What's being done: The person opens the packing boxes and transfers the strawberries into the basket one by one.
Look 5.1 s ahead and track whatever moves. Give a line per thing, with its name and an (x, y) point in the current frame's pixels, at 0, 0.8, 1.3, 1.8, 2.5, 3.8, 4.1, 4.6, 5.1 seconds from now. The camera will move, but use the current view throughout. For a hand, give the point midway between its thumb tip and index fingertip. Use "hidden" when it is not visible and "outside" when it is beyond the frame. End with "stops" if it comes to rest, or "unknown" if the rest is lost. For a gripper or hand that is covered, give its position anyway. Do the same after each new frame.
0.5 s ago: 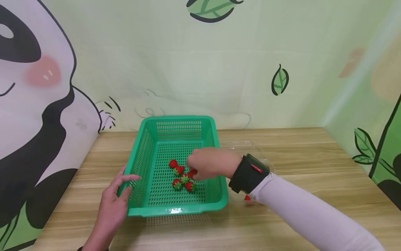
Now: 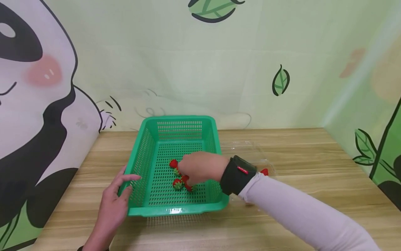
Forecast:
red strawberry: (186, 180) (181, 186) hidden hidden (179, 193) (184, 196) stops
right hand: (190, 175) (185, 179) (182, 180) (180, 182) (180, 184) (181, 184) (184, 183) (189, 182) (196, 180)

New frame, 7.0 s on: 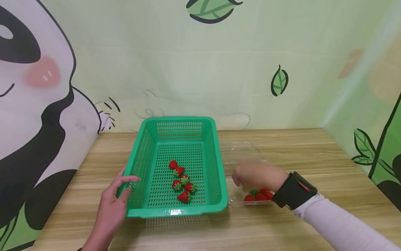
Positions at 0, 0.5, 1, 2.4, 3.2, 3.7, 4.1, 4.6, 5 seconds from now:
red strawberry: (250, 198) (250, 198) (250, 198) (244, 196) (242, 185) (241, 181) (238, 179) (231, 176) (226, 174)
right hand: (238, 184) (244, 189) (247, 191) (241, 190) (238, 183) (237, 180) (234, 178) (228, 176) (222, 175)

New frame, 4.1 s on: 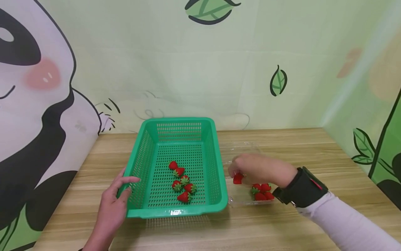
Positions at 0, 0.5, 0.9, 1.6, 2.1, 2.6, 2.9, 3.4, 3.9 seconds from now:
red strawberry: (238, 178) (231, 176) (226, 174) (215, 175) (208, 177) (201, 177) (197, 178) (190, 181) (187, 184)
right hand: (234, 178) (227, 176) (222, 175) (214, 175) (208, 176) (203, 175) (200, 175) (190, 178) (188, 179)

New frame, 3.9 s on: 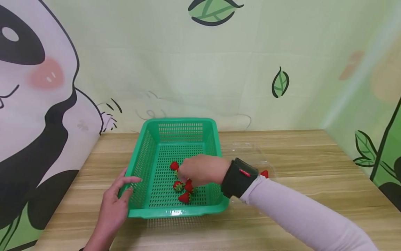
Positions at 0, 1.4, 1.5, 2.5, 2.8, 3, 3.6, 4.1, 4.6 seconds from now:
red strawberry: (189, 185) (180, 192) stops
right hand: (189, 179) (183, 180) (183, 180) (182, 181) (179, 183) (180, 183) (186, 180) (196, 184) (215, 176)

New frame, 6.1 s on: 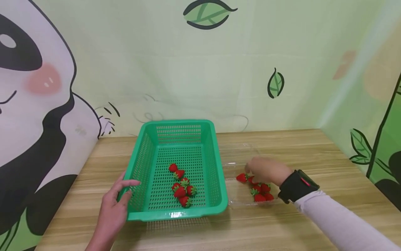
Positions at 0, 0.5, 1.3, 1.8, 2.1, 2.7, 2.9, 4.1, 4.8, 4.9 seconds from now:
red strawberry: (252, 181) (252, 181) (251, 182) (251, 180) (251, 176) (247, 172) (245, 170) (213, 168) (203, 171) (201, 172)
right hand: (245, 175) (249, 175) (249, 175) (250, 175) (249, 173) (244, 170) (242, 170) (215, 166) (207, 167) (205, 168)

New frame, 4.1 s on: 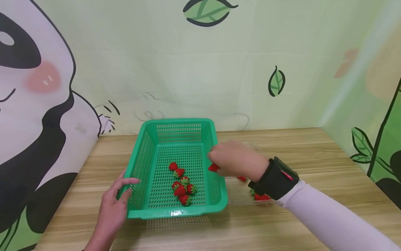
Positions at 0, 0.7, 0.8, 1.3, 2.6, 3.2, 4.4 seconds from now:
red strawberry: (214, 167) (204, 170) (201, 171) (194, 175) (182, 184) (179, 199) (179, 199)
right hand: (215, 165) (207, 166) (205, 167) (198, 172) (188, 176) (181, 186) (189, 177)

